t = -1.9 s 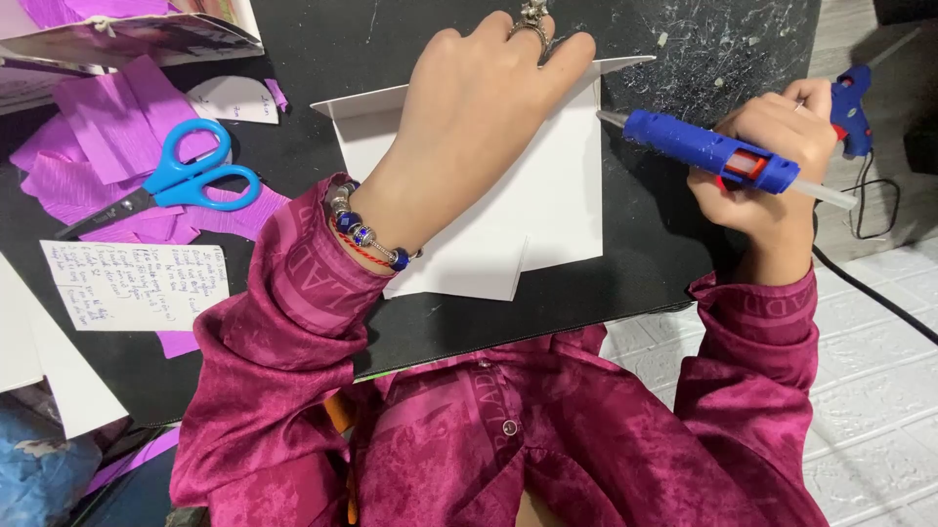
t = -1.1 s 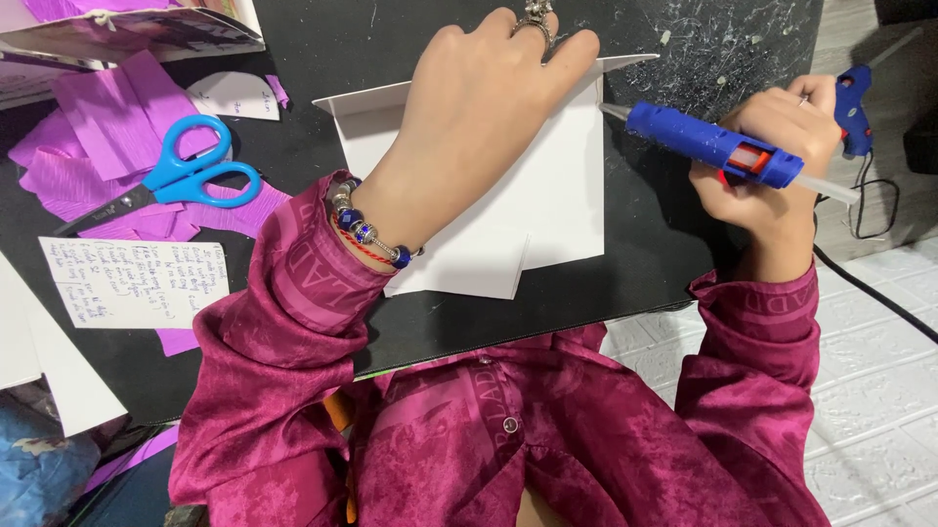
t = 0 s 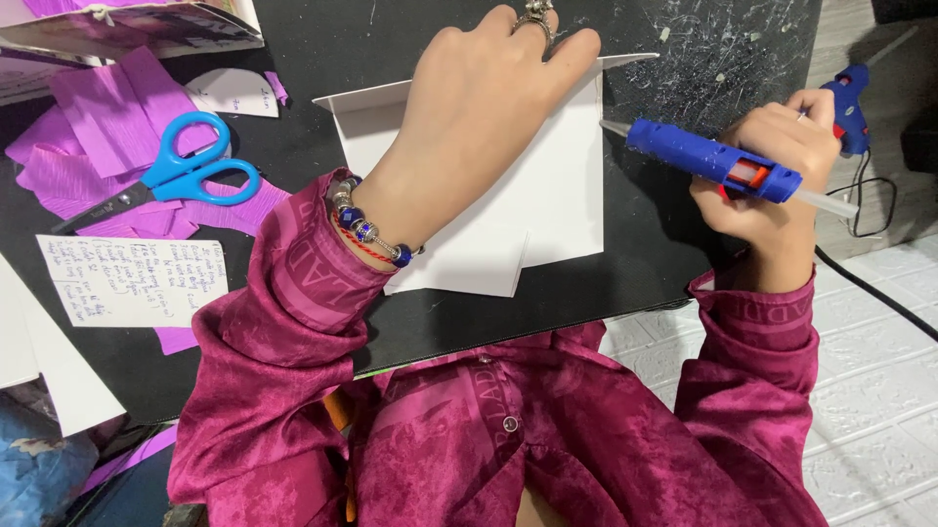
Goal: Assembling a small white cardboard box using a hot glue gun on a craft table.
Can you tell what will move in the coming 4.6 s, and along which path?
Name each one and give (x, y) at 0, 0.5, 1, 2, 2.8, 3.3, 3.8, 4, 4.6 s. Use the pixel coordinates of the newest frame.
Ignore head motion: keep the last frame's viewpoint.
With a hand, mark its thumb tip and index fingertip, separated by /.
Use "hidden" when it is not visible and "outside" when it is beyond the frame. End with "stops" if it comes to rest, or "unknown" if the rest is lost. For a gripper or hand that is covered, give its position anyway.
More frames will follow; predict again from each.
large blue hot glue gun: (723, 164) (723, 170) (720, 163) (722, 187) (719, 186) (716, 197) (715, 209) (715, 213) (712, 226)
right hand: (715, 168)/(730, 175) (717, 169)/(726, 180) (715, 166)/(730, 177) (716, 191)/(734, 201) (711, 188)/(734, 199) (703, 196)/(727, 210) (709, 205)/(732, 220) (702, 209)/(731, 222) (695, 223)/(730, 233)

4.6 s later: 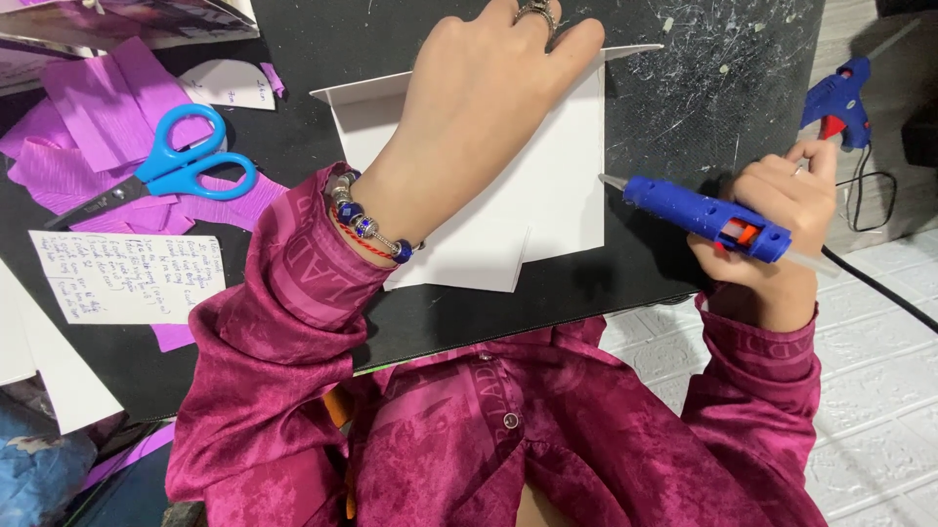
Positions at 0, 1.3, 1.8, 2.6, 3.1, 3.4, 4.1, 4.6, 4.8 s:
large blue hot glue gun: (715, 220) (707, 261) (703, 278) (711, 283) (709, 284) (710, 279) (711, 272) stops
right hand: (697, 216)/(733, 227) (687, 261)/(727, 263) (688, 274)/(728, 280) (705, 277)/(712, 273) (714, 273)/(721, 283) (704, 266)/(729, 283) (693, 271)/(732, 276) (694, 261)/(731, 270) (695, 261)/(733, 270)

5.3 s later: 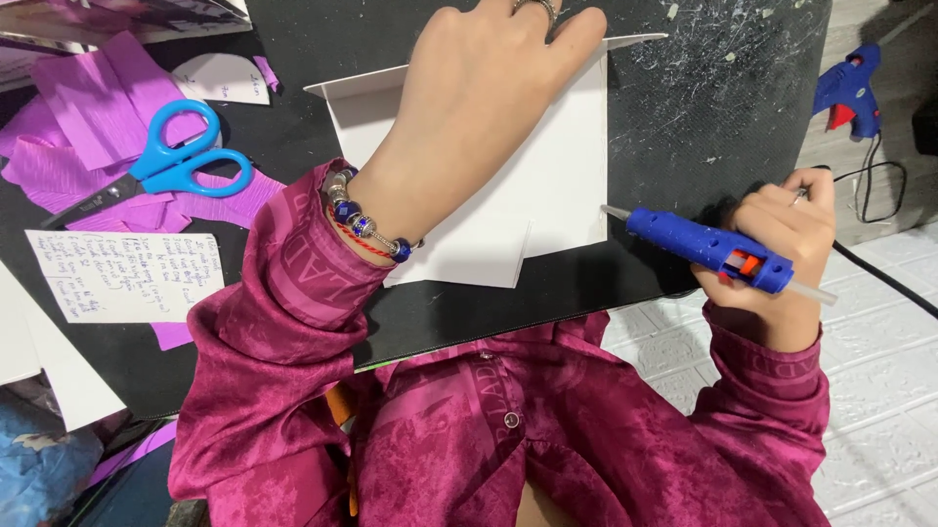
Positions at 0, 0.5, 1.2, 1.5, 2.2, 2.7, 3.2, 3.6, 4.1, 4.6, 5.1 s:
large blue hot glue gun: (718, 249) (718, 237) (719, 220) (721, 215) (725, 209) (791, 116) (743, 116) stops
small white cardboard panel: (463, 252) (463, 252) (463, 252) (463, 252) (463, 252) (463, 252) (454, 256) (461, 281) (660, 181) (641, 155) (636, 150)
left hand: (519, 49)/(558, 34) (525, 47)/(559, 34) (522, 49)/(558, 36) (520, 46)/(556, 38) (510, 48)/(554, 38) (514, 50)/(557, 35) (532, 55)/(557, 40) (509, 64)/(549, 42) (500, 53)/(548, 37) stops
right hand: (701, 244)/(736, 256) (705, 228)/(746, 249) (704, 214)/(740, 231) (702, 213)/(738, 220) (709, 198)/(712, 188) (772, 154)/(812, 123) (445, 305)/(469, 223) (499, 306)/(516, 299) (670, 196)/(693, 200) (649, 168)/(671, 164) (645, 164)/(668, 166)

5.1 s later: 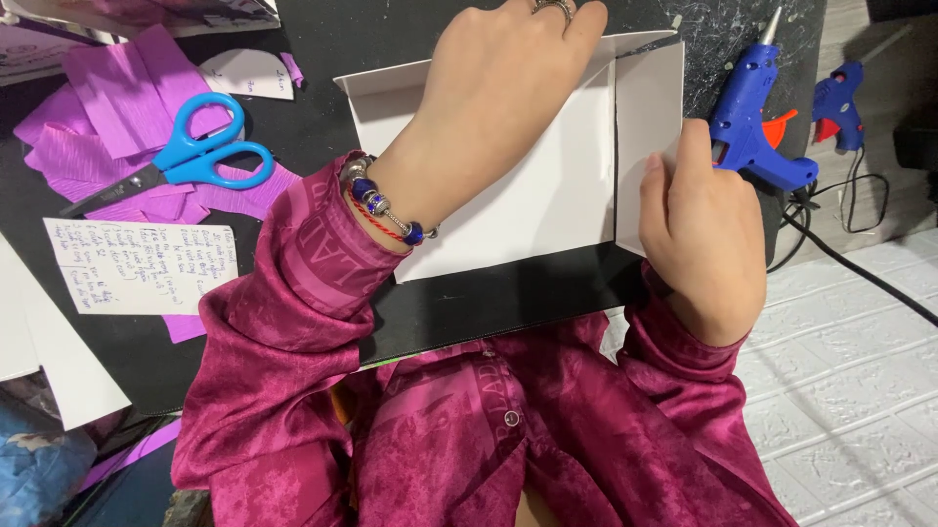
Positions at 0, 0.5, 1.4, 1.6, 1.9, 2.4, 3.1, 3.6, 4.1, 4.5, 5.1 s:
left hand: (525, 53)/(562, 40) (529, 52)/(563, 44) (527, 56)/(564, 44) (530, 58)/(565, 42) (534, 57)/(569, 36) (533, 55)/(565, 44) (536, 51)/(575, 19) (538, 46)/(578, 13) (536, 59)/(558, 63) (543, 40)/outside (642, 69)/(651, 81)
right hand: (656, 163)/(677, 165) (654, 159)/(673, 160) (649, 159)/(670, 160) (648, 161)/(668, 159) (645, 161)/(665, 154) (642, 163)/(662, 153) (638, 166)/(658, 153) (642, 167)/(660, 145) (635, 166)/(663, 146) (635, 167)/(661, 146) (611, 226)/(661, 159)

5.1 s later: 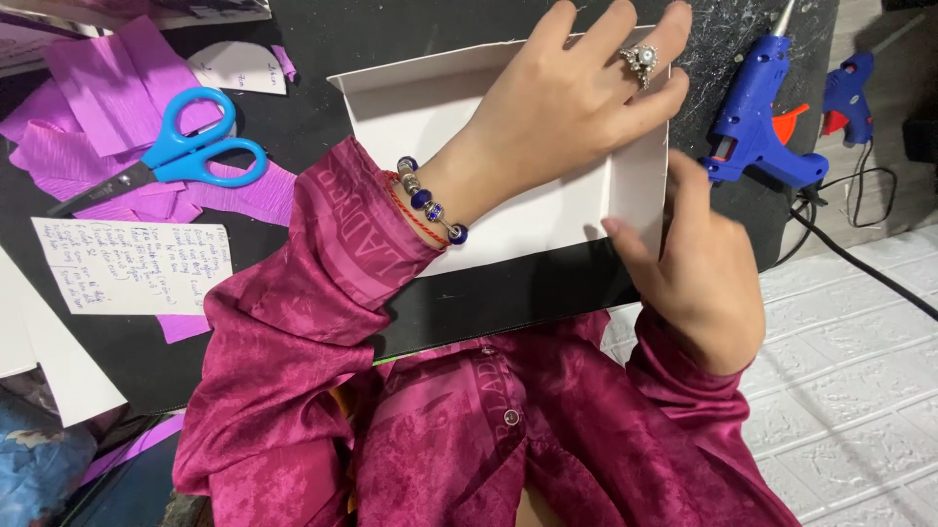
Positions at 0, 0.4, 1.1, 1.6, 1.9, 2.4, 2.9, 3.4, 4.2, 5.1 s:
large blue hot glue gun: (750, 114) (750, 114) (750, 114) (750, 114) (750, 114) (750, 114) (750, 114) (750, 114) (750, 114) (869, 104)
left hand: (648, 61)/(658, 74) (655, 62)/(664, 75) (605, 19)/outside (574, 16)/outside (563, 24)/(608, 19) (586, 5)/outside (576, 17)/outside (575, 12)/outside (570, 7)/(618, 12) outside/(601, 9)
right hand: (613, 224)/(666, 156) (630, 236)/(657, 185) (629, 236)/(661, 179) (626, 216)/(670, 168) (641, 170)/(662, 160) (642, 167)/(665, 151) (644, 168)/(664, 156) (641, 168)/(663, 153) (754, 184)/(790, 128) (827, 141)/(822, 113)

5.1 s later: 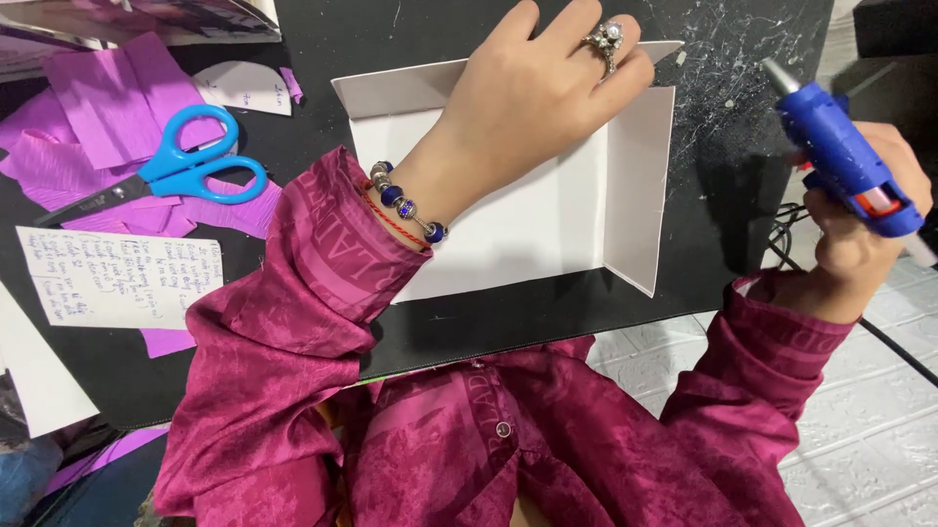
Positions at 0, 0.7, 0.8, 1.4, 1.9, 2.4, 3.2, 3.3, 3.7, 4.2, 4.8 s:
large blue hot glue gun: (850, 158) (775, 110) (774, 107) (767, 98) (770, 98) (768, 98) (770, 98) (773, 98) (780, 97) (788, 95) (791, 94)
left hand: (591, 34)/(608, 59) (600, 18)/(608, 45) (608, 20)/(607, 48) (606, 24)/(612, 50) (607, 26)/(606, 54) (617, 28)/(611, 56) (622, 32)/(614, 55) (614, 31)/(613, 53) (607, 29)/(610, 50) (617, 25)/(624, 46) (621, 24)/(640, 32)
right hand: (811, 190)/(806, 162) (755, 142)/(743, 110) (749, 140)/(745, 113) (746, 136)/(741, 104) (747, 132)/(745, 112) (747, 132)/(743, 108) (746, 131)/(743, 114) (749, 132)/(741, 111) (755, 129)/(749, 112) (757, 129)/(756, 112) (767, 123)/(775, 113)

